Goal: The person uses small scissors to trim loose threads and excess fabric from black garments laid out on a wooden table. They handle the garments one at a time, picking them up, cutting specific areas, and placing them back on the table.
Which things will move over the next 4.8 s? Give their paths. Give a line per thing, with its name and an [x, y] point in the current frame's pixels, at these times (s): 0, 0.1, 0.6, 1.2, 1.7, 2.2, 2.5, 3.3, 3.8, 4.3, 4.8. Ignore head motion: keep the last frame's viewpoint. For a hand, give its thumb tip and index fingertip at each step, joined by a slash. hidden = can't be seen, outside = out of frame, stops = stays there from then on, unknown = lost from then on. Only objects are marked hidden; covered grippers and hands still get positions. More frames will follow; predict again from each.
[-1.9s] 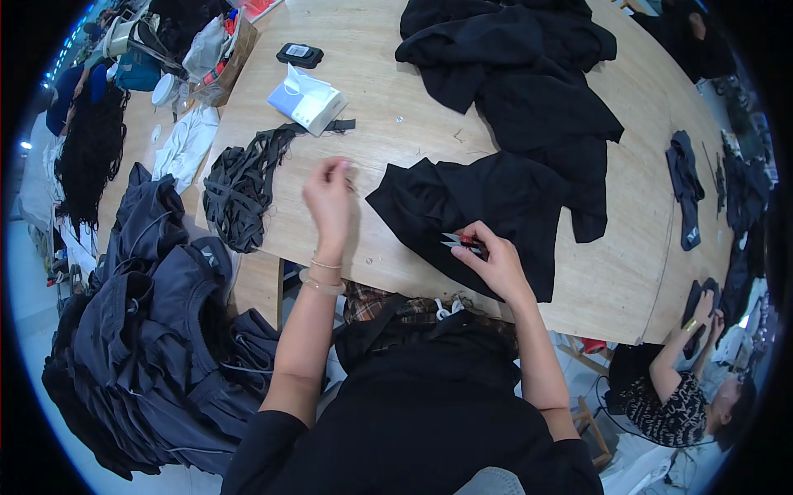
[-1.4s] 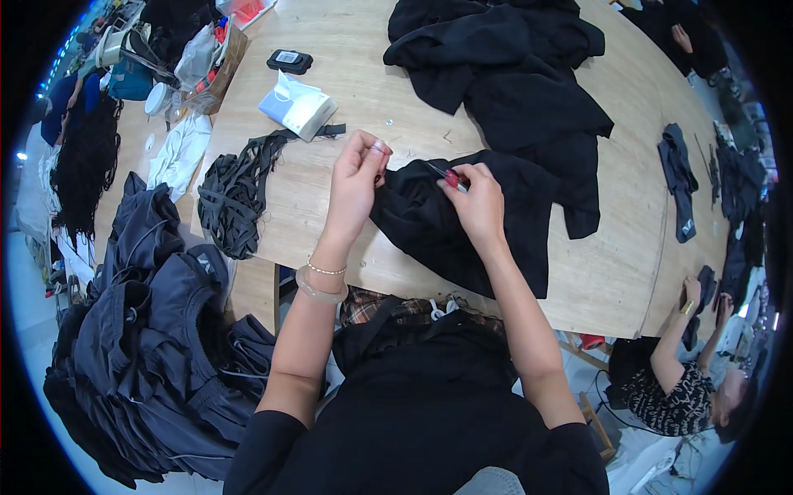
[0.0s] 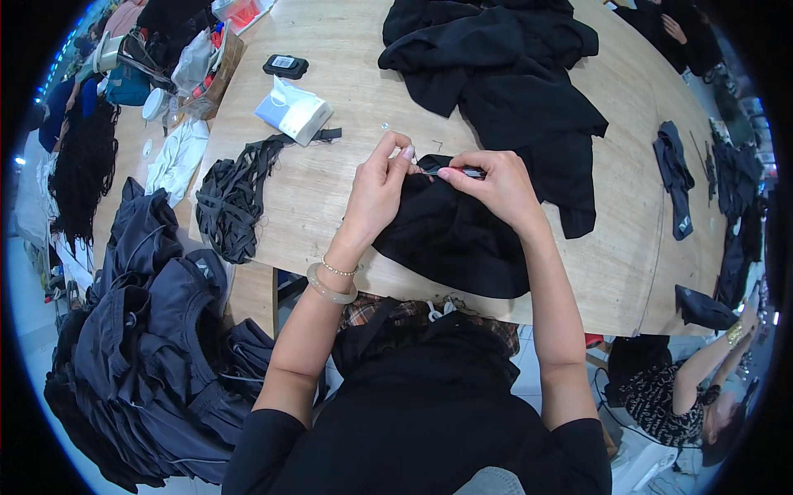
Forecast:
red-handled thread snips: [451, 172] [453, 171] [451, 173] [540, 168] [529, 232] [451, 216] [583, 203] [600, 150] [667, 147] [701, 181] [726, 215]
black shorts with logo patch: [452, 233] [452, 233] [451, 232] [447, 224] [457, 222] [433, 223] [427, 220] [452, 166] [488, 132] [503, 134] [485, 175]
left hand: [409, 150]/[410, 154] [409, 150]/[410, 153] [408, 149]/[409, 154] [347, 129]/[336, 115] [424, 216]/[415, 205] [324, 165]/[332, 169] [308, 170]/[317, 172] [297, 124]/[310, 125] [261, 71]/[285, 64] [243, 83]/[289, 71] outside
right hand: [446, 175]/[459, 170] [448, 173]/[459, 170] [442, 174]/[452, 176] [517, 170]/[520, 189] [520, 230]/[528, 232] [453, 213]/[460, 206] [562, 192]/[561, 199] [576, 145]/[577, 157] [646, 129]/[643, 134] [685, 167]/[686, 148] [710, 200]/[715, 176]

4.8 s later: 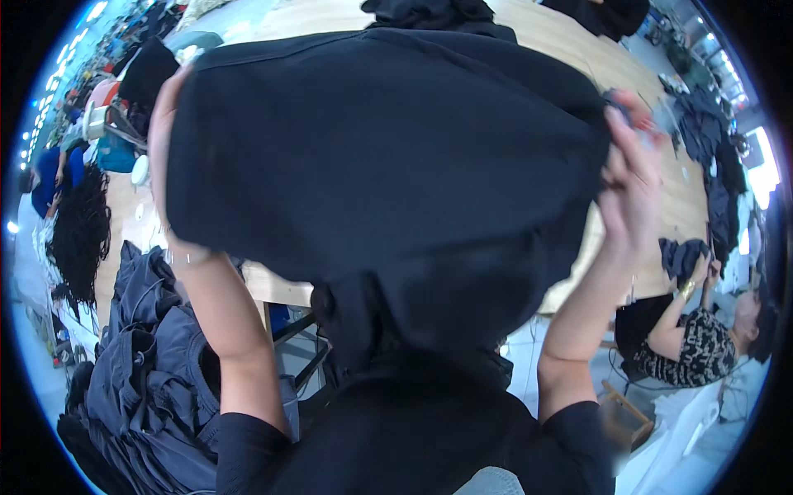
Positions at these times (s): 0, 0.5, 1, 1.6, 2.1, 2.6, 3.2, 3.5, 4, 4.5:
red-handled thread snips: [644, 126] [546, 213] [523, 219] [511, 174] [503, 164] [501, 156] [503, 155] [504, 155] [502, 155] [533, 154]
black shorts with logo patch: [390, 167] [407, 231] [409, 234] [399, 211] [405, 209] [416, 210] [403, 210] [401, 211] [397, 207] [425, 192]
left hand: [201, 79]/[224, 64] [292, 217]/[296, 221] [341, 284]/[325, 284] [277, 190]/[282, 197] [365, 196]/[355, 186] [419, 199]/[417, 198] [267, 230]/[260, 215] [302, 227]/[299, 228] [299, 213]/[298, 218] [279, 219]/[285, 222]
right hand: [618, 119]/[619, 98] [529, 213]/[523, 215] [506, 223]/[503, 225] [491, 179]/[497, 188] [485, 167]/[489, 175] [481, 162]/[484, 167] [484, 160]/[487, 162] [486, 160]/[491, 164] [485, 161]/[488, 164] [525, 161]/[526, 155]

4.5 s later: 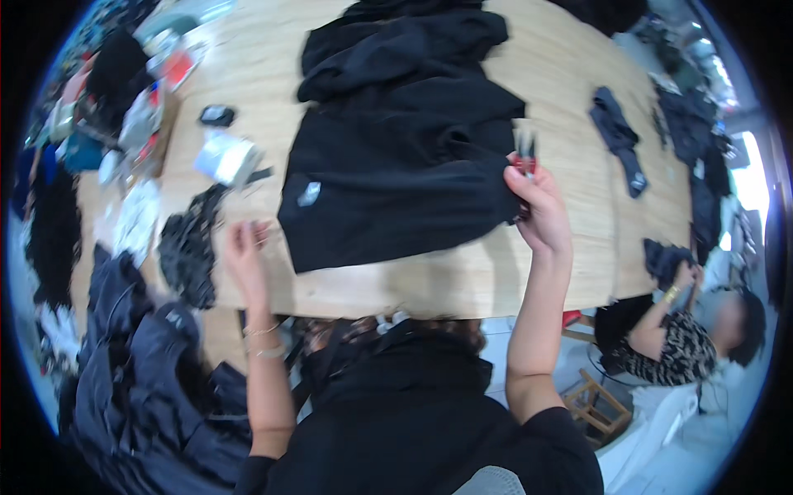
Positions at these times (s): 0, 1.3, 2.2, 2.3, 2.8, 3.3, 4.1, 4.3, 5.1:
red-handled thread snips: [525, 157] [463, 106] [588, 114] [582, 147] [488, 171] [471, 171] [406, 207] [414, 110] [611, 97]
black shorts with logo patch: [403, 192] [625, 144] stops
black shorts with logo patch: hidden hidden [454, 147] [439, 206] [418, 226] [389, 230] [360, 71] [385, 56] [441, 209]
pile of black garments: [403, 59] [408, 44] [381, 23] stops
left hand: [246, 222]/[253, 224] [392, 118]/[413, 83] outside [321, 107]/[311, 103] [365, 211]/[364, 211] [346, 190]/[360, 159] [484, 91]/[497, 7] outside [283, 135]/[282, 132]
right hand: [516, 164]/[517, 157] [449, 109]/[458, 90] [568, 98]/[561, 86] [565, 137]/[559, 127] [473, 172]/[463, 168] [438, 170]/[436, 159] [423, 203]/[415, 196] [436, 120]/[416, 72] [574, 86]/[567, 97]

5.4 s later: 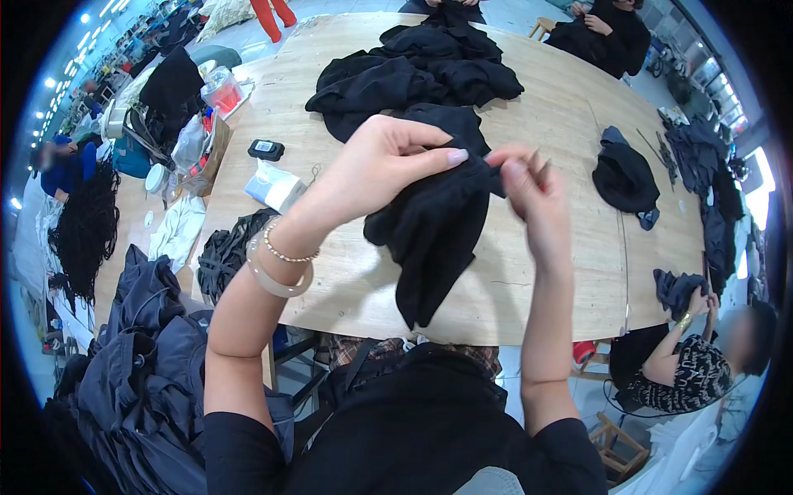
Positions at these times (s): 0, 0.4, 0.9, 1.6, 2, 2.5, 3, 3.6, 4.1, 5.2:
red-handled thread snips: [539, 170] [519, 205] [489, 228] [489, 223] [510, 216] [463, 222] [514, 170] [499, 213] [475, 235] [454, 246]
black shorts with logo patch: [434, 229] [437, 234] [439, 238] [443, 236] [444, 233] [477, 104] [444, 258] [434, 264] [426, 264] [425, 269]
left hand: [454, 159]/[448, 169] [439, 207]/[435, 177] [443, 217]/[438, 183] [446, 214]/[441, 181] [438, 200]/[439, 170] [516, 180]/[477, 103] [428, 262]/[435, 250] [420, 236]/[424, 235] [409, 242]/[415, 238] [418, 246]/[422, 243]
right hand: [496, 164]/[490, 162] [495, 202]/[507, 189] [475, 237]/[495, 221] [476, 231]/[495, 216] [497, 216]/[512, 215] [457, 226]/[456, 208] [482, 181]/[484, 180] [490, 221]/[491, 207] [459, 246]/[474, 226] [447, 254]/[458, 238]

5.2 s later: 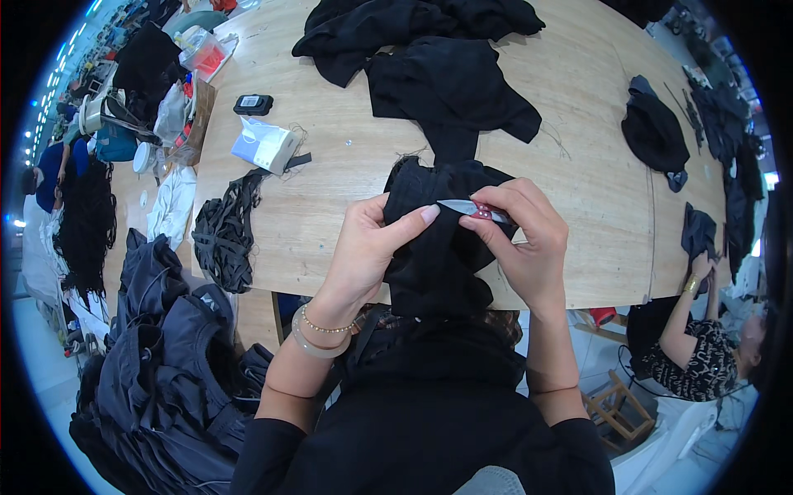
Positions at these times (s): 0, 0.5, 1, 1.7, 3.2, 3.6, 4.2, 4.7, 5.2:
red-handled thread snips: [476, 210] [482, 206] [479, 207] [541, 205] [472, 228] [471, 227] [487, 220] [456, 201] [423, 214]
black shorts with logo patch: [440, 241] [439, 240] [438, 241] [438, 233] [422, 228] [422, 228] [420, 229] [443, 223] [472, 223]
left hand: [431, 211]/[436, 205] [429, 212]/[436, 205] [427, 214]/[435, 209] [400, 196]/[414, 182] [354, 207]/[391, 185] [357, 205]/[391, 190] [364, 208]/[398, 191] [382, 207]/[372, 186] [395, 213]/[399, 212]
right hand: [467, 219]/[481, 200] [472, 216]/[487, 195] [472, 217]/[486, 196] [491, 204]/[504, 185] [458, 230]/[469, 239] [454, 229]/[467, 236] [445, 223]/[452, 204] [439, 197]/[444, 192] [417, 223]/[427, 219]

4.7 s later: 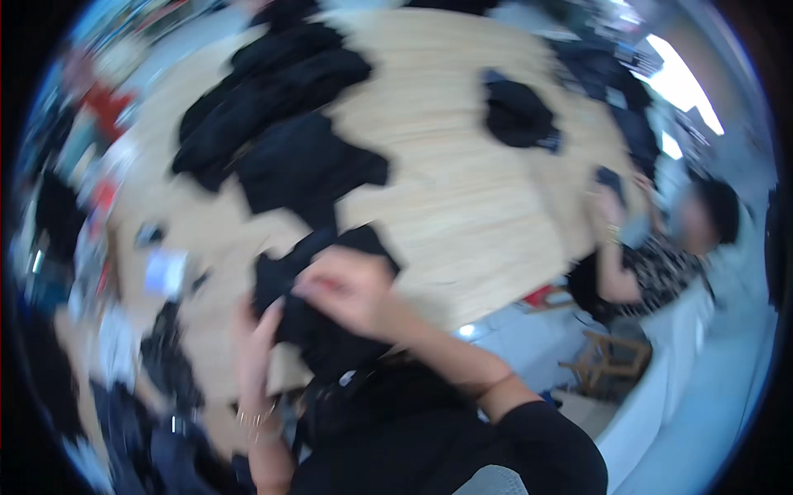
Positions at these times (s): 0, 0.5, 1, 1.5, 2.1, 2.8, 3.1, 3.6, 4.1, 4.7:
red-handled thread snips: [320, 285] [303, 303] [367, 282] [326, 301] [324, 302] [360, 309] [386, 223] [331, 258] [330, 268] [329, 281]
black shorts with logo patch: [325, 303] [353, 290] [333, 312] [319, 320] [319, 321] [328, 309] [321, 305] [313, 317] stops
left hand: [273, 307]/[261, 291] [286, 308]/[289, 305] [286, 300]/[294, 299] [284, 300]/[286, 308] [283, 298]/[288, 307] [278, 349]/[270, 330] [278, 318]/[249, 272] [293, 324]/[237, 259] [295, 332]/[246, 269] [294, 331]/[247, 268]
right hand: [303, 287]/[307, 281] [301, 313]/[309, 306] [340, 288]/[359, 280] [315, 309]/[336, 296] [310, 311]/[332, 298] [363, 308]/[357, 296] [372, 223]/[372, 217] [309, 268]/[306, 263] [327, 244]/[331, 247] [312, 286]/[306, 277]

